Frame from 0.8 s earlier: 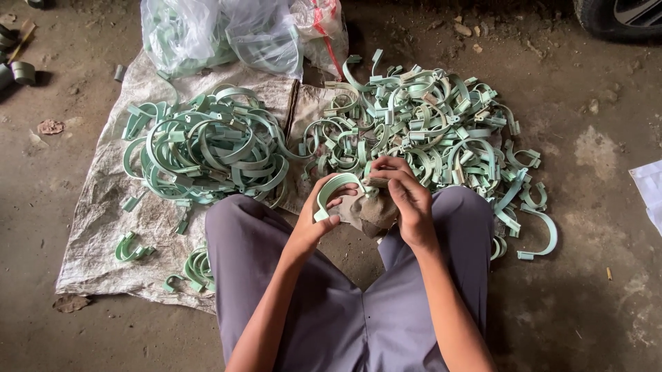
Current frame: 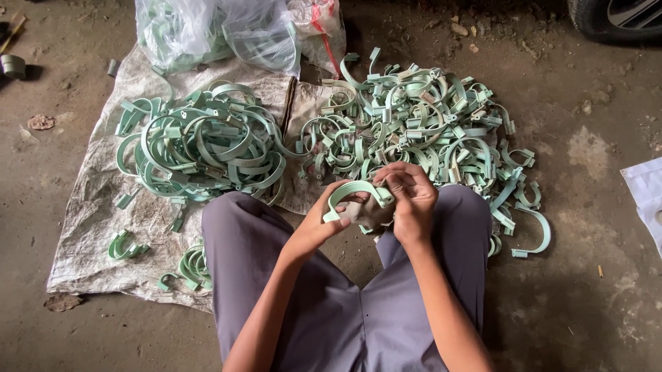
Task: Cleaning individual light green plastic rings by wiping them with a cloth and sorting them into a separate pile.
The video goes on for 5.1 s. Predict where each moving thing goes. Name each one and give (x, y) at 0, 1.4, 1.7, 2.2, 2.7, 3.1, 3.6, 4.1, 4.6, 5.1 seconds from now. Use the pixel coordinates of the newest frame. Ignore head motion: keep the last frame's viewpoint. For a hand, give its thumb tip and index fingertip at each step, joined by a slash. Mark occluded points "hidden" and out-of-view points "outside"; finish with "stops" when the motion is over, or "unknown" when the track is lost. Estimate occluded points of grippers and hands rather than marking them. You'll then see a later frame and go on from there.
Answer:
light green plastic ring clamp: (350, 187) (339, 204) (341, 201) (350, 199) (363, 200) (355, 201) (335, 203) (344, 199) (344, 197) (335, 189)
brown wiping cloth: (370, 211) (355, 223) (355, 220) (367, 204) (377, 202) (383, 190) (358, 174) (361, 192) (364, 198) (362, 188)
left hand: (350, 224)/(350, 183) (321, 205)/(351, 200) (318, 196)/(355, 194) (345, 195)/(347, 179) (350, 202)/(347, 186) (344, 200)/(342, 182) (316, 187)/(325, 178) (333, 195)/(339, 184) (336, 199)/(344, 186) (332, 194)/(340, 179)
right hand: (390, 171)/(391, 165) (354, 216)/(352, 190) (360, 202)/(367, 184) (389, 177)/(393, 172) (397, 171)/(400, 163) (401, 166)/(395, 159) (376, 179)/(374, 149) (381, 177)/(374, 165) (376, 173)/(371, 180) (371, 179)/(367, 161)

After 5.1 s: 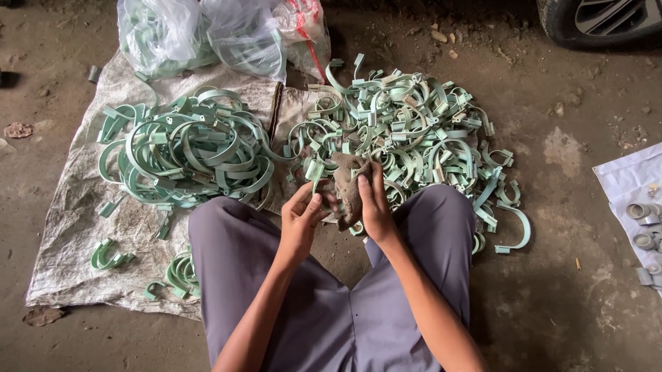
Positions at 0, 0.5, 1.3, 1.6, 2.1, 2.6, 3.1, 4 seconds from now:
light green plastic ring clamp: (323, 190) (325, 190) (322, 188) (327, 196) (333, 194) (322, 196) (316, 202) (304, 197)
brown wiping cloth: (349, 188) (351, 196) (354, 192) (361, 187) (365, 178) (343, 192) (343, 201) (334, 217)
left hand: (320, 195)/(327, 180) (320, 193)/(327, 178) (320, 190)/(325, 179) (316, 188)/(322, 178) (334, 198)/(339, 190) (329, 201)/(328, 191) (328, 206)/(325, 196) (318, 198)/(312, 203)
right hand: (357, 179)/(353, 162) (350, 172)/(351, 167) (368, 172)/(361, 176) (372, 163)/(369, 152) (376, 168)/(368, 157) (346, 184)/(334, 168) (335, 188)/(338, 174) (327, 200)/(322, 192)

